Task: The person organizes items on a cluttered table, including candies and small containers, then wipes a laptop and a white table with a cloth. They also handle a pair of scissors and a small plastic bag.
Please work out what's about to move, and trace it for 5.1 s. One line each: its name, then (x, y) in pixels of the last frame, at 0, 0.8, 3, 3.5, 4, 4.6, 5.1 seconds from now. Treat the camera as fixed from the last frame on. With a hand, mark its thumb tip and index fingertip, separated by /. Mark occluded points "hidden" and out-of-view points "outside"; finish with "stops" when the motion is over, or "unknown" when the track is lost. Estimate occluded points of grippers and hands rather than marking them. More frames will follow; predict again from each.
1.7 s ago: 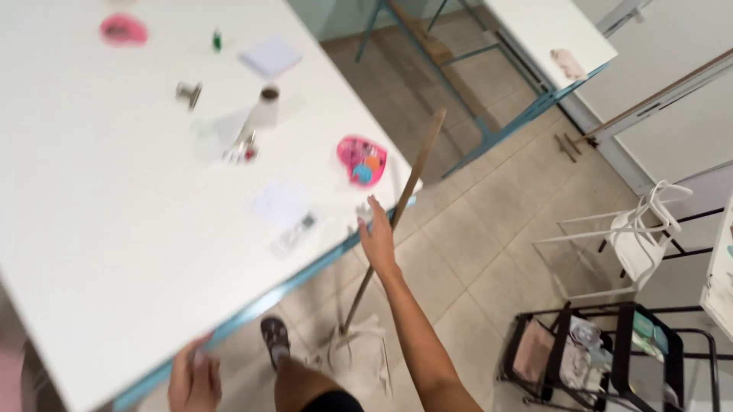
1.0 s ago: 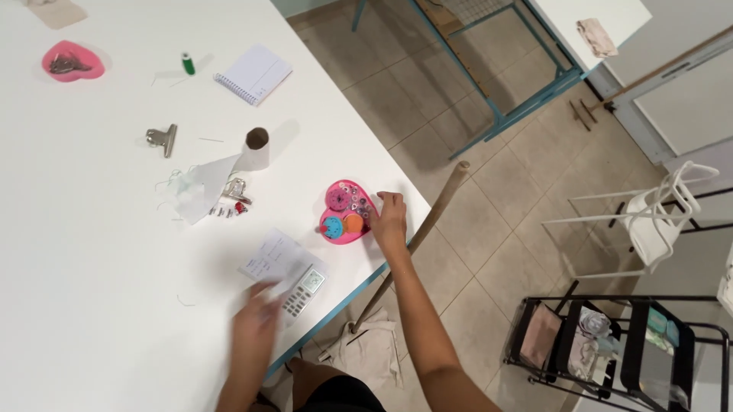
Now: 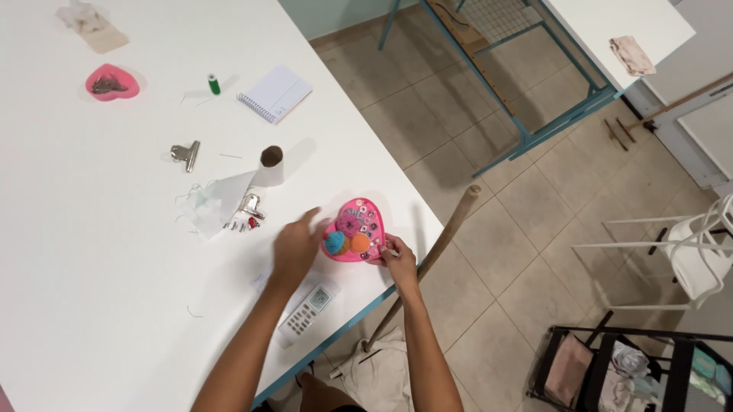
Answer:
pink heart-shaped tray with bobbins and pincushions: (354, 231) outside outside hidden hidden hidden hidden
white paper roll: (269, 167) (269, 167) (269, 167) (269, 167) (269, 167) (269, 167) (326, 220)
left hand: (327, 220)/(319, 213) (407, 395)/(416, 394) unknown
right hand: (377, 246)/(378, 234) outside unknown

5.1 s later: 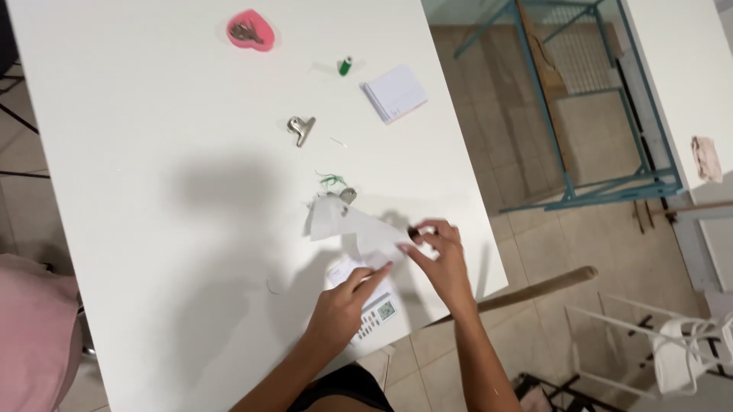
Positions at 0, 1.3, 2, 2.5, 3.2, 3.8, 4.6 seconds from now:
white paper roll: (409, 240) (440, 220) stops
metal bulldog clip: (347, 198) (348, 201) (365, 208) stops
white paper note: (344, 272) (344, 272) (344, 272) (344, 272) (344, 272) (366, 277) (286, 318)
bunch of green thread scraps and small sewing bits: (331, 183) (327, 198) (311, 177) (226, 307) (259, 331) hidden hidden
left hand: (338, 299)/(387, 266) (332, 209)/(318, 212) (318, 178)/(311, 186) (228, 291)/(244, 284) (244, 309)/(254, 341) (275, 324)/(285, 310) (228, 330)/(242, 350)
right hand: (401, 246)/(409, 250) (349, 212)/(351, 190) (379, 262)/(382, 249) (293, 302)/(293, 299) (291, 350)/(280, 346) (371, 272)/(384, 265) (322, 315)/(335, 322)

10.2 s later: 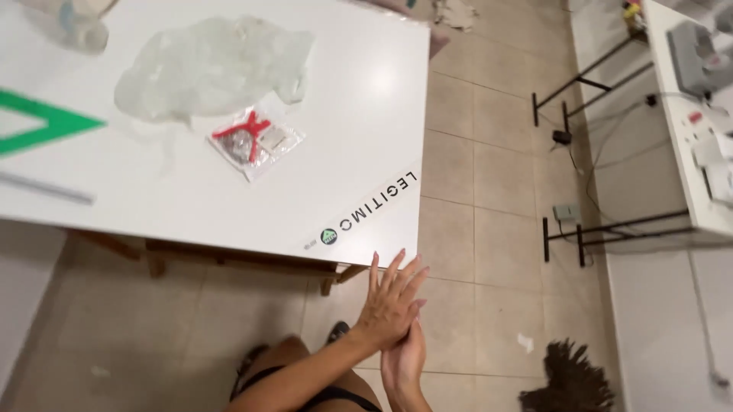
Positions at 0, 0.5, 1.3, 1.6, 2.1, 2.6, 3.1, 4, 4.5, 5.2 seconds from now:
bunch of green thread scraps and small sewing bits: hidden (415, 256) (473, 255) (530, 236) (617, 207) (679, 140) outside hidden hidden hidden
small plastic bag with red tool: (254, 142) (254, 142) (321, 178) (454, 184) (562, 184) (665, 108) (697, 20) (692, 32) (699, 24) (707, 13)
left hand: (423, 299)/(425, 271) (334, 204)/(314, 168) (327, 178)/(301, 181) (457, 187)/(446, 181) (558, 190)/(556, 176) (685, 84)/(686, 87) (700, 10)/(699, 16) (695, 19)/(684, 25) unknown
right hand: (412, 313)/(402, 292) (425, 234)/(420, 254) (472, 238)/(467, 234) (561, 250)/(550, 249) (603, 190)/(597, 193) (671, 126)/(661, 132) outside outside outside outside

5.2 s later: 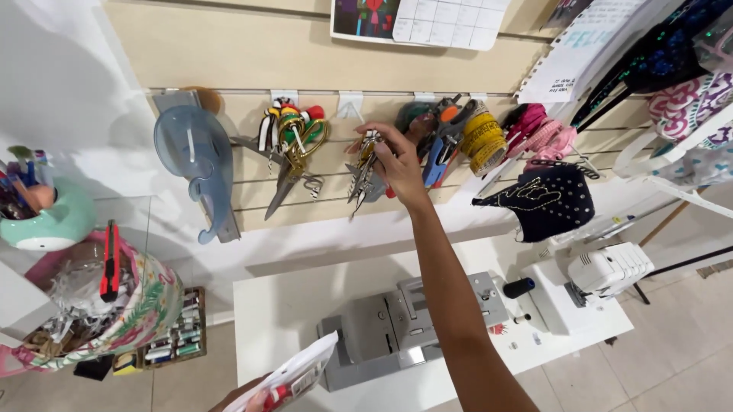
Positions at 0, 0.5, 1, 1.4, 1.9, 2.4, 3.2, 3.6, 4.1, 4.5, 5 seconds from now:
small plastic bag with red tool: (292, 378) (300, 379) (328, 280) (379, 182) (361, 170) (353, 155) stops
yellow snips with striped ribbon: (369, 145) (375, 149) (453, 235) (508, 299) (472, 269) (383, 210) (365, 202) (362, 168) (367, 169) (371, 168) (369, 163)
small silver scissors: (362, 181) (368, 186) (434, 275) (488, 341) (455, 323) (372, 246) (375, 245) (400, 255) (401, 261) (399, 264) (413, 280)
metal thread snips: hidden hidden hidden hidden hidden hidden (394, 220) (416, 230) (419, 235) (420, 238) (431, 256)
left hand: (267, 386)/(272, 373) (273, 383)/(275, 372) (313, 270)/(317, 275) (368, 153)/(365, 153) (352, 138)/(345, 154) (366, 224)/(389, 222) (355, 227)/(359, 213) (353, 198)/(357, 182) (360, 195)/(367, 184) (368, 196)/(374, 199) (361, 191)/(361, 193)
right hand: (375, 140)/(357, 131) (374, 146)/(365, 139) (455, 227)/(440, 219) (520, 294)/(502, 285) (487, 265)/(470, 251) (396, 200)/(391, 200) (411, 201)/(404, 207) (434, 204)/(420, 202) (439, 211)/(426, 212) (441, 213)/(432, 219) (452, 230)/(445, 240)

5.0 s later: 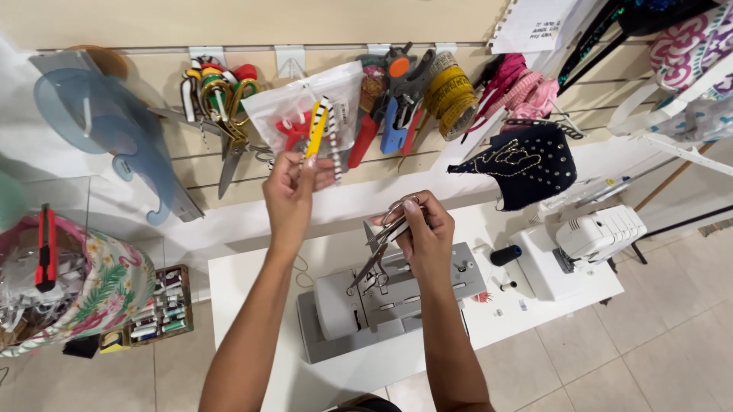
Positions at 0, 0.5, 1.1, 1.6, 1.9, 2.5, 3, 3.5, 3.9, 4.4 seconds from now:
yellow snips with striped ribbon: (317, 128) (316, 128) (321, 115) (301, 95) (304, 101) stops
small silver scissors: (374, 254) (372, 255) (378, 256) (367, 248) (354, 228) (308, 142) (311, 129) stops
metal thread snips: (393, 229) (390, 231) (393, 235) (385, 230) (374, 209) (400, 197) (329, 139) (344, 135) (339, 148) (339, 148)
tan rubber bands: (302, 271) (302, 271) (302, 271) (302, 271) (302, 271) (302, 271) (302, 271) (302, 271) (300, 271) (299, 252)
left hand: (309, 160)/(310, 162) (310, 155)/(312, 160) (320, 131)/(323, 122) (302, 104)/(307, 117) (338, 203)/(349, 219) (311, 158)/(330, 169) (270, 199)/(273, 198) (302, 275)/(299, 260) (305, 276)/(300, 270) (311, 261)/(309, 254)
right hand: (408, 201)/(402, 212) (403, 205)/(399, 216) (403, 209)/(401, 220) (390, 205)/(388, 216) (383, 181)/(376, 189) (425, 159)/(415, 165) (329, 119)/(328, 115) (335, 137)/(332, 136) (406, 217)/(401, 215) (360, 257)/(357, 248)

